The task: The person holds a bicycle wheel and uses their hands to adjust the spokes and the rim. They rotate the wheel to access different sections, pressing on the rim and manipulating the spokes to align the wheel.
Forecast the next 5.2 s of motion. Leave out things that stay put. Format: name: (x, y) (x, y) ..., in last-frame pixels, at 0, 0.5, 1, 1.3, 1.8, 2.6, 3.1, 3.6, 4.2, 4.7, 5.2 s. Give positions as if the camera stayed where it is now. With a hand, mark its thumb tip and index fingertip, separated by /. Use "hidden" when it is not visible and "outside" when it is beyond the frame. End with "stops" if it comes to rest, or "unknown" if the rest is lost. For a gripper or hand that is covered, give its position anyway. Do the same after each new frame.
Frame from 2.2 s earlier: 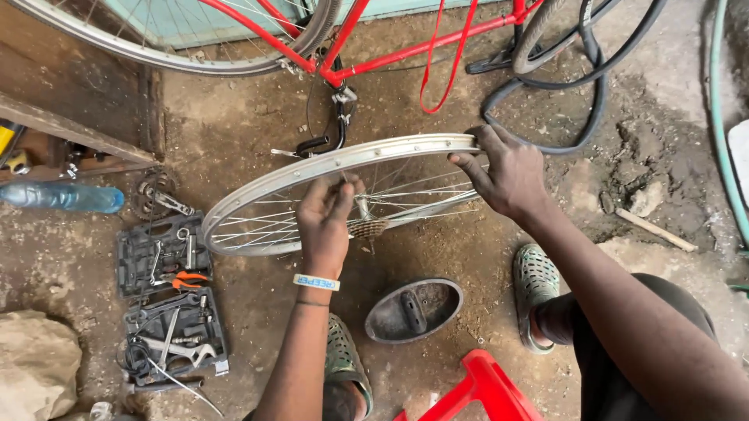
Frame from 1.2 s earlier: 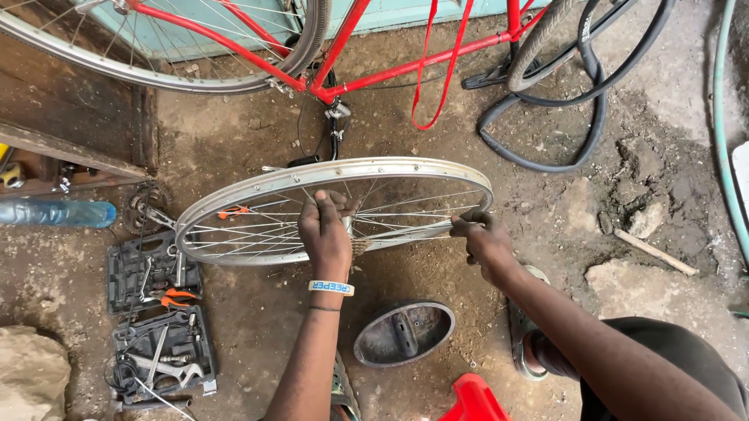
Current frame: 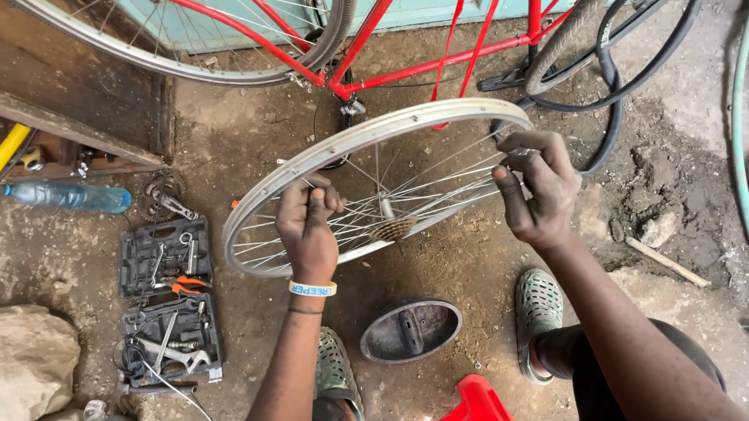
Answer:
silver spoked bicycle wheel without tire: (377, 191) (402, 200) (390, 213) (387, 220) (377, 222) (374, 226) (375, 223) (375, 225) (379, 218) (388, 218) (394, 229)
left hand: (316, 188)/(329, 186) (330, 200)/(334, 195) (425, 201)/(442, 207) (426, 219)/(443, 223) (416, 218)/(430, 223) (412, 229)/(421, 231) (413, 226)/(425, 218) (408, 230)/(423, 233) (395, 224)/(413, 231) (380, 239)/(393, 256) (375, 253)/(391, 267)
right hand: (493, 165)/(500, 172) (480, 171)/(490, 178) (431, 207)/(444, 207) (442, 208)/(466, 202) (410, 222)/(422, 208) (399, 229)/(411, 223) (410, 221)/(410, 211) (404, 224)/(421, 215) (483, 221)/(475, 223) (444, 232)/(441, 221) (463, 246)/(473, 243)

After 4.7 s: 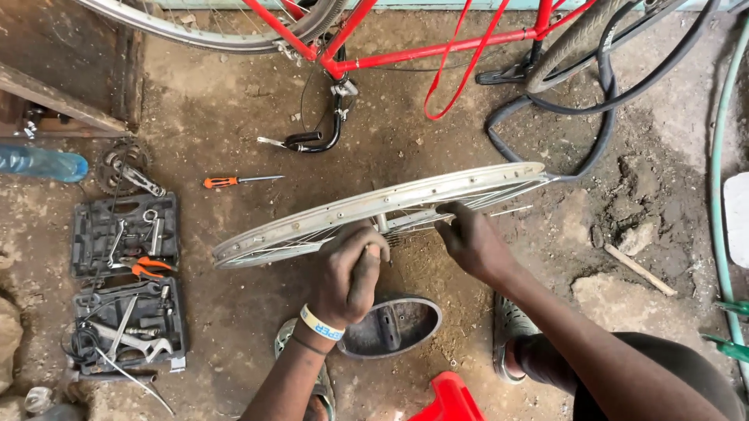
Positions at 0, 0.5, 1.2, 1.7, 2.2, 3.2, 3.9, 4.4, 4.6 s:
silver spoked bicycle wheel without tire: (379, 215) (384, 226) (396, 239) (399, 254) (389, 252) (384, 226) (401, 195) (387, 188) (388, 192)
left hand: (374, 243)/(386, 261) (366, 258)/(382, 273) (368, 271)/(379, 261) (385, 271)/(383, 279) (357, 269)/(370, 273) (338, 238)/(342, 219) (370, 221)/(387, 201) (375, 226)/(401, 184) (396, 216)/(415, 200)
right hand: (436, 232)/(433, 220) (452, 246)/(462, 244) (453, 244)/(453, 249) (447, 245)/(461, 260) (472, 276)/(449, 255) (437, 231)/(454, 267) (433, 199)/(431, 208) (463, 197)/(442, 200) (444, 209)/(430, 208)

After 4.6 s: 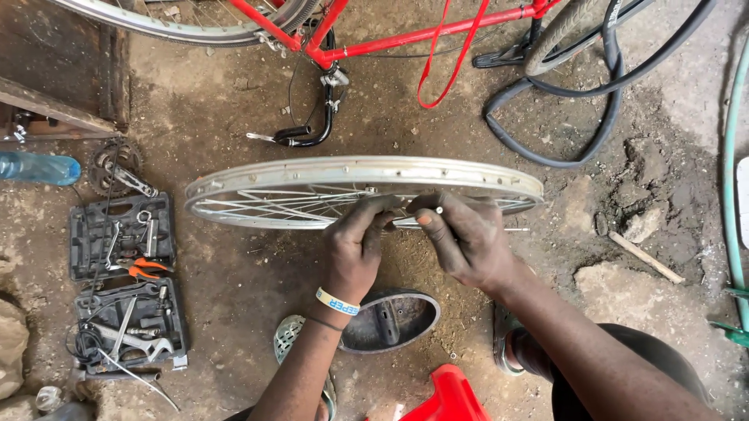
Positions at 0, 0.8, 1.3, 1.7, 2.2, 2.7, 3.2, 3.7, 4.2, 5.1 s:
silver spoked bicycle wheel without tire: (365, 193) (374, 211) (370, 215) (352, 223) (341, 222) (345, 223) (343, 214) (344, 212) (351, 205) (348, 204)
left hand: (378, 215)/(396, 198) (410, 233)/(428, 229) (400, 228)/(414, 218) (381, 222)/(391, 222) (379, 220)/(388, 215) (377, 229)/(387, 221) (357, 220)/(367, 222) (343, 217)/(355, 214) (347, 211)/(355, 205) (338, 206)/(348, 201)
right hand: (420, 211)/(407, 210) (409, 225)/(429, 229) (407, 218)/(420, 217) (402, 229)/(407, 209) (376, 225)/(389, 219) (378, 224)/(383, 217) (410, 197)/(390, 204) (424, 217)/(404, 188) (401, 238)/(401, 210) (415, 204)/(395, 190)

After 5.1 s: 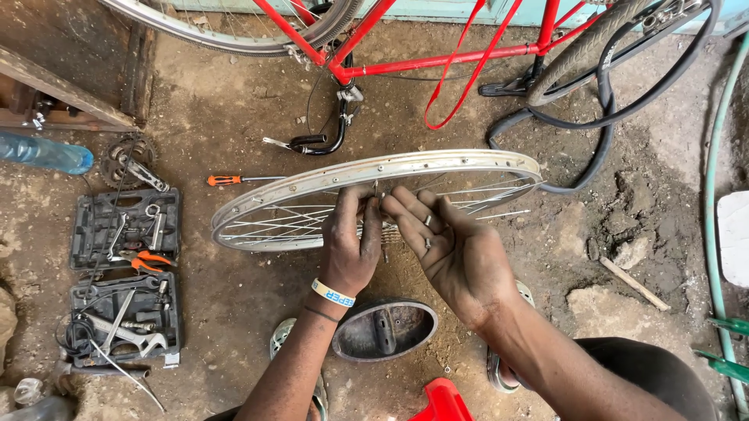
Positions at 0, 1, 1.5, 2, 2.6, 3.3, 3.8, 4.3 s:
silver spoked bicycle wheel without tire: (376, 201) (373, 205) (374, 223) (374, 225) (376, 220) (375, 224) (373, 227) (361, 233)
left hand: (367, 202)/(376, 199) (378, 211)/(387, 207) (430, 218)/(441, 208) (421, 223)/(428, 223) (408, 222)/(431, 219) (408, 222)/(430, 213) (411, 224)/(428, 229) (411, 232)/(429, 219)
right hand: (438, 205)/(419, 192) (524, 140)/(534, 121) (463, 179)/(470, 179) (478, 173)/(484, 174) (484, 153)/(486, 156) (479, 158)/(482, 161) (472, 163)/(477, 165) (448, 201)/(449, 194)

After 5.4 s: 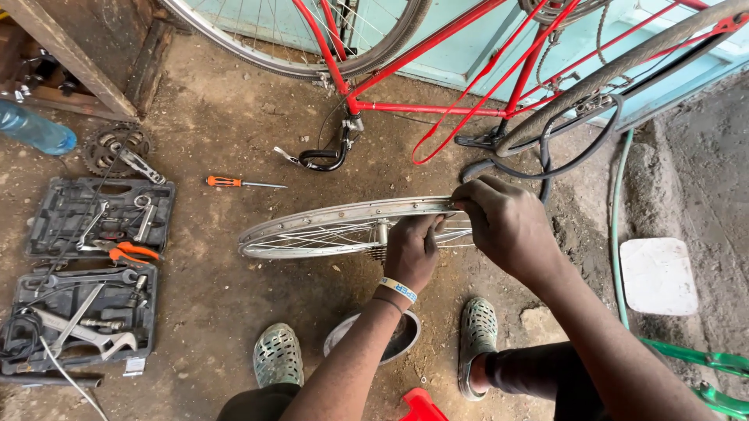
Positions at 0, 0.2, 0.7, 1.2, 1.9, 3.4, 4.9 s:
silver spoked bicycle wheel without tire: (377, 229) (378, 230) (391, 229) (397, 235) (409, 237) stops
left hand: (433, 221)/(446, 222) (435, 224)/(448, 223) (443, 228)/(457, 230) (442, 228)/(455, 232) (444, 231)/(459, 235) (456, 224)/(467, 224) (462, 225)/(470, 227)
right hand: (461, 199)/(456, 199) (463, 203)/(458, 204) (468, 210)/(474, 215) (455, 209)/(473, 220) (473, 211)/(482, 219) (476, 209)/(482, 212) (474, 212)/(481, 220)

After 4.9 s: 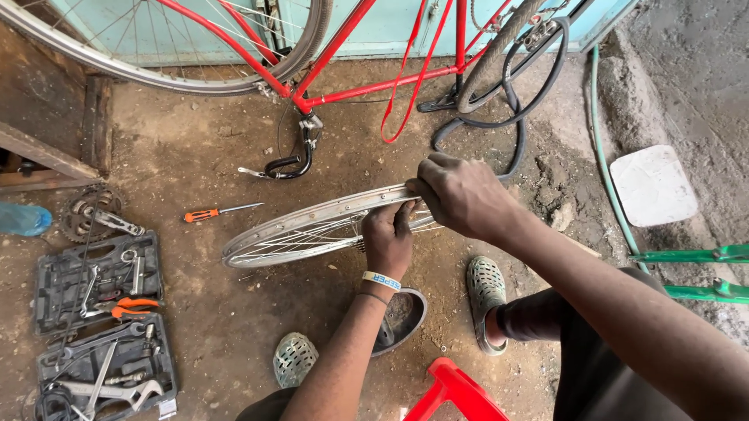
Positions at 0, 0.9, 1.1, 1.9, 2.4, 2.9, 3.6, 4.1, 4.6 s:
silver spoked bicycle wheel without tire: (357, 225) (359, 223) (358, 219) (354, 214) (344, 211) (347, 200) (345, 215) (341, 213) (336, 216)
left hand: (411, 200)/(421, 198) (409, 204)/(420, 203) (405, 194)/(413, 194) (391, 193)/(391, 185) (373, 187)/(348, 183) (372, 181)/(369, 183) (402, 197)/(415, 197) stops
right hand: (413, 185)/(424, 190) (424, 172)/(439, 178) (571, 151)/(572, 158) (424, 164)/(439, 161) (408, 140)/(422, 143) (411, 136)/(429, 141) (440, 155)/(440, 156) (421, 173)/(428, 166) (415, 182)/(416, 177)

